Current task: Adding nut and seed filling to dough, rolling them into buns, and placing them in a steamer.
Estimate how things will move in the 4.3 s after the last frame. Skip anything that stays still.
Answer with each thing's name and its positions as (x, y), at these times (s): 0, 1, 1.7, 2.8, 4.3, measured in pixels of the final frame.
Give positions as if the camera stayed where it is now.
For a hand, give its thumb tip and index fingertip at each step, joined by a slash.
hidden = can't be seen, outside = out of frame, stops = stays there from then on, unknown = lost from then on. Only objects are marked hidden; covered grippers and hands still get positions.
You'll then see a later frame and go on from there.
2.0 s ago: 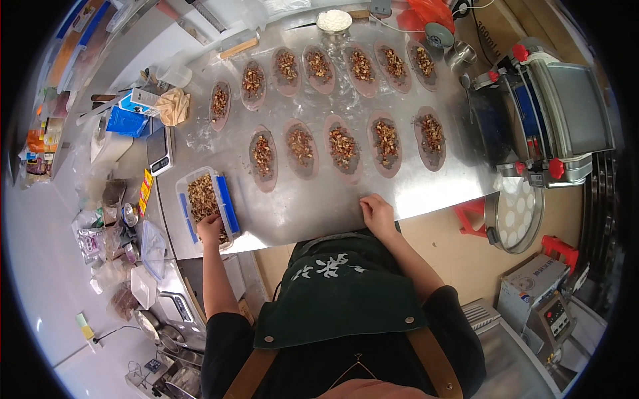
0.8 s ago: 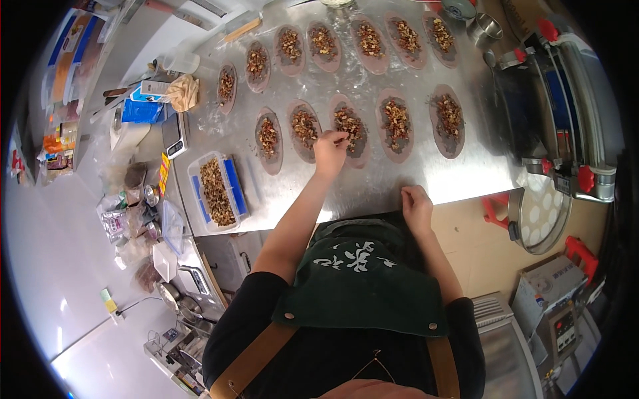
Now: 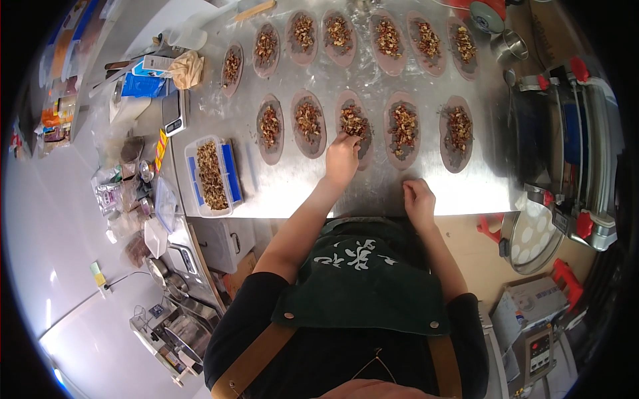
left hand: (355, 147)/(357, 139) (270, 145)/(267, 129) (279, 118)/(277, 95) (198, 183)/(199, 180) (197, 201)/(198, 199)
right hand: (407, 186)/(407, 185) (362, 177)/(361, 175) (360, 181)/(359, 179) (243, 185)/(242, 181) (274, 56)/(276, 50)

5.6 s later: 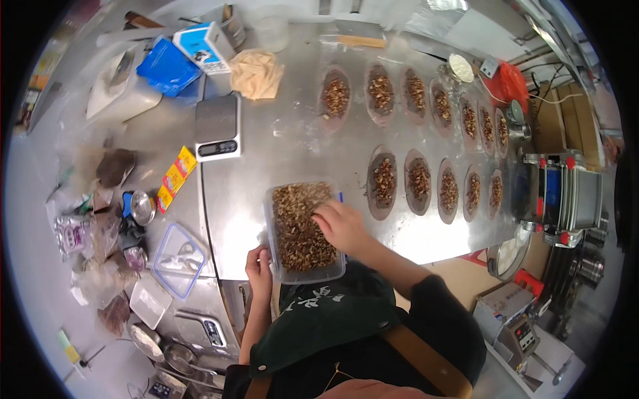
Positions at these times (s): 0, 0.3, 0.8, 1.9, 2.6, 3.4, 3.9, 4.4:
clear plastic box of chopped nuts: (305, 229) (320, 217) (318, 214) (315, 231) (312, 226) (312, 210) hidden hidden
clear lid with blue rim: (180, 260) (180, 260) (180, 260) (313, 227) (311, 219) (309, 205) hidden hidden
left hand: (263, 250)/(264, 247) (225, 230)/(224, 228) (230, 251)/(226, 255) (279, 244)/(283, 228) (282, 233)/(280, 221) (276, 232)/(265, 223) unknown
right hand: (327, 208)/(331, 201) (346, 246)/(359, 225) (343, 243)/(352, 222) (352, 232)/(358, 213) (341, 234)/(340, 221) (335, 250)/(355, 213) unknown

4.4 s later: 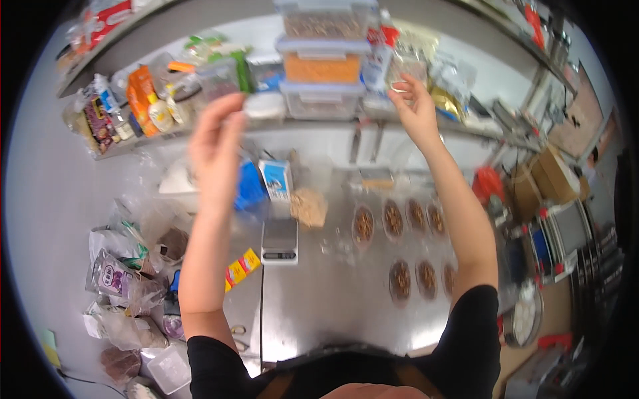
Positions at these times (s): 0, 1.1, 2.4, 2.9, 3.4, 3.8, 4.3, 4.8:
left hand: (233, 115)/(234, 100) (347, 241)/(344, 236) (386, 271)/(386, 267) (389, 275)/(388, 273) (387, 270)/(388, 267) (386, 269)/(387, 266) (387, 263)/(388, 258) (388, 268)/(390, 265)
right hand: (392, 91)/(404, 75) (413, 306)/(413, 304) (404, 270)/(403, 266) (400, 273)/(400, 270) (401, 268)/(401, 265) (403, 267)/(403, 266) (402, 261)/(401, 255) (404, 269)/(404, 266)

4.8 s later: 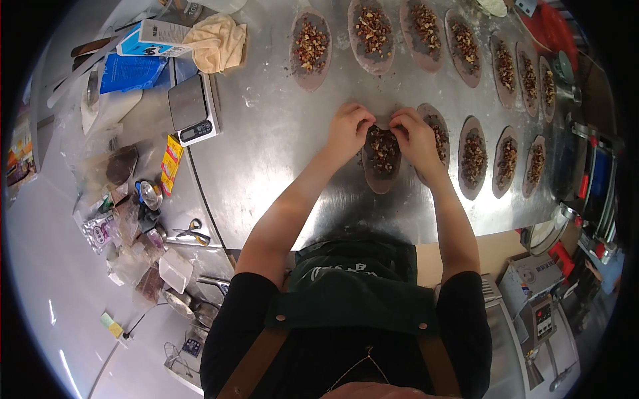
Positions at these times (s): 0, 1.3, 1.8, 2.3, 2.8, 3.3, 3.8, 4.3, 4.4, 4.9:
purple dough piece with nut filling: (381, 155) (382, 157) (383, 157) (383, 159) (384, 161) (383, 164) (385, 165) (387, 162) (388, 163) (388, 171)
left hand: (368, 121)/(370, 118) (373, 139)/(380, 130) (376, 134)/(377, 124) (375, 145)/(379, 131) (375, 150)/(381, 138) (377, 158)/(385, 140) (382, 159)/(387, 141) (384, 159)/(392, 142) (384, 160)/(393, 143) (381, 169)/(391, 155)
right hand: (394, 129)/(395, 124) (398, 142)/(391, 130) (396, 138)/(393, 124) (397, 146)/(393, 135) (396, 151)/(393, 139) (401, 162)/(394, 146) (401, 168)/(394, 155) (397, 171)/(398, 162) (396, 171)/(399, 161) (398, 168)/(398, 148)

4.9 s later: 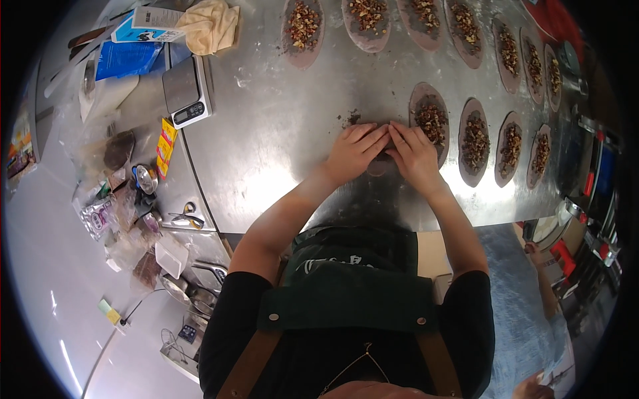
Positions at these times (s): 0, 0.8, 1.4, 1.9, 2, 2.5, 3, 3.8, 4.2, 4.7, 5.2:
purple dough piece with nut filling: (384, 153) (383, 150) (385, 159) (392, 169) (391, 172) (388, 169) (375, 171) (386, 181) stops
left hand: (376, 151)/(387, 135) (368, 162)/(381, 146) (368, 171)/(379, 159) (375, 179)/(385, 160) (374, 182)/(385, 165) (377, 181)/(384, 156) (371, 182)/(374, 160) (356, 154)/(353, 140) (358, 147)/(358, 143) (387, 162)/(391, 161) (383, 164)/(390, 163)
right hand: (394, 149)/(393, 128) (392, 158)/(391, 142) (390, 170)/(393, 153) (392, 184)/(405, 168) (393, 191)/(407, 177) (400, 205)/(408, 194) (396, 203)/(405, 194) (388, 185)/(387, 171) (386, 188)/(389, 170) (383, 190)/(387, 171) (382, 192)/(385, 173)

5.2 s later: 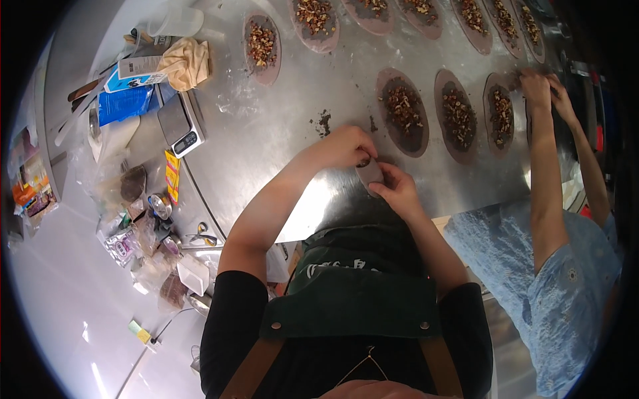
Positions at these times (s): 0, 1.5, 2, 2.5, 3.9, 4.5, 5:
purple dough piece with nut filling: (370, 177) (392, 187) (403, 239) (440, 300) (559, 256) (572, 200) (572, 162)
left hand: (364, 157)/(372, 154) (382, 174)/(393, 168) (418, 228)/(416, 225) (451, 301)/(450, 294) (565, 253)/(561, 250) (574, 202)/(573, 194) (573, 163)/(571, 156)
right hand: (370, 185)/(373, 166) (390, 196)/(394, 175) (399, 247)/(408, 230) (438, 303)/(443, 294) (560, 259)/(560, 252) (573, 202)/(572, 197) (574, 163)/(572, 161)

